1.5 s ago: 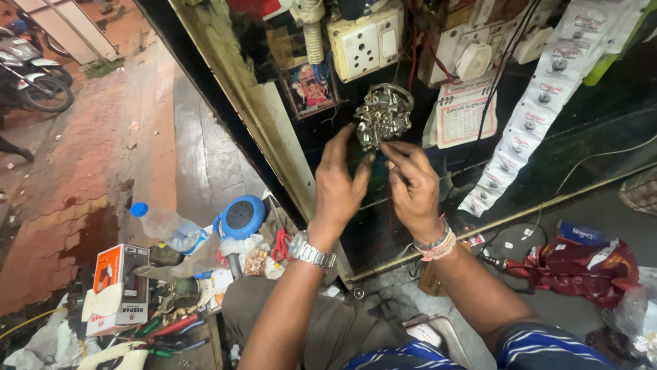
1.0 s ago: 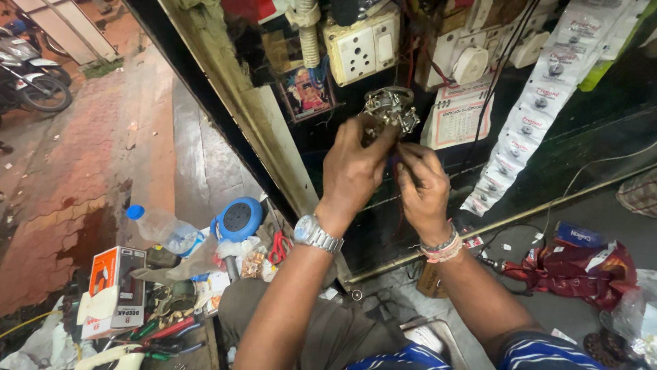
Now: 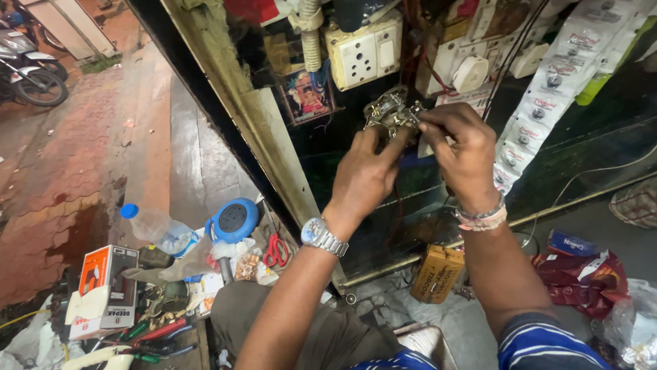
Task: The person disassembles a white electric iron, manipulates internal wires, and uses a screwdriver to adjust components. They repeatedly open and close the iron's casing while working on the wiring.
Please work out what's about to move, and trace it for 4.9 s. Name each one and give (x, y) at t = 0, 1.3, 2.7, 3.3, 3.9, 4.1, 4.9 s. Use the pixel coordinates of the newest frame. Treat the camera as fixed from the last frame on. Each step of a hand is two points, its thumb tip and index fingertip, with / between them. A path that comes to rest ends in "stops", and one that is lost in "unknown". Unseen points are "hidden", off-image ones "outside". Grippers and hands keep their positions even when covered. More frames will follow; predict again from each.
bunch of small metal parts on a wire ring: (393, 113) (391, 117) (398, 127) hidden hidden hidden hidden
short black wire piece: hidden hidden hidden (175, 368) outside outside outside
left hand: (392, 163)/(406, 128) (381, 164)/(396, 140) (357, 235)/(355, 209) outside outside outside outside
right hand: (424, 126)/(426, 114) (421, 142)/(415, 127) (402, 184)/(401, 179) (186, 351)/(177, 352) (189, 357)/(180, 358) (187, 358)/(178, 358) outside

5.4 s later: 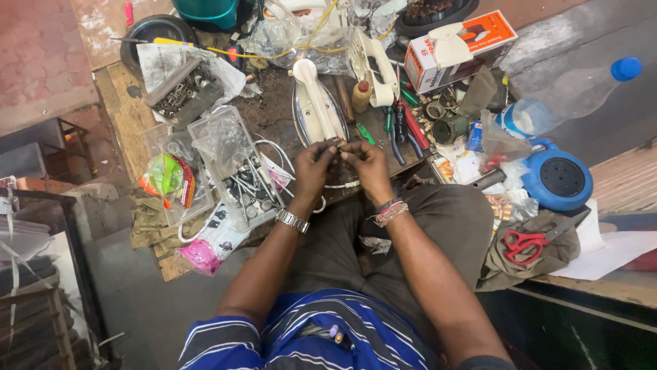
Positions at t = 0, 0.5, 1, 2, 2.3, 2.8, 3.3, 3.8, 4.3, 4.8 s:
left hand: (332, 149)/(337, 146) (334, 151)/(338, 144) (334, 156)/(339, 151) (326, 155)/(324, 143) (328, 153)/(329, 144) (330, 153)/(328, 145) (327, 155)/(329, 144) (328, 155)/(329, 144) (322, 149)/(318, 137) (332, 126)/(313, 87)

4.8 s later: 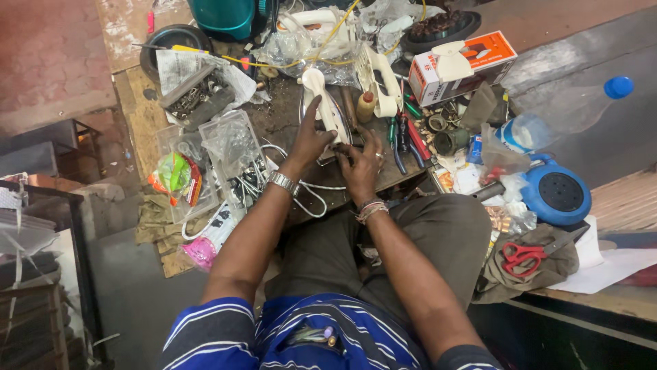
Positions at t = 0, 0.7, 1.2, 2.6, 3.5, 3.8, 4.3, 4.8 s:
white electric iron: (323, 113) (327, 122) (326, 124) (330, 123) (332, 124) (329, 126) (326, 125) (331, 123)
left hand: (335, 134)/(319, 95) (337, 122)/(335, 95) (339, 118)/(336, 93) (327, 159)/(326, 110) (334, 164)/(332, 118) (326, 164)/(333, 129) (324, 162)/(330, 129) (334, 156)/(335, 117)
right hand: (339, 156)/(341, 149) (343, 141)/(343, 133) (339, 138)/(340, 127) (344, 125)/(337, 119) (349, 127)/(342, 125) (347, 127)/(338, 124) (345, 125)/(336, 122) (353, 118)/(342, 115)

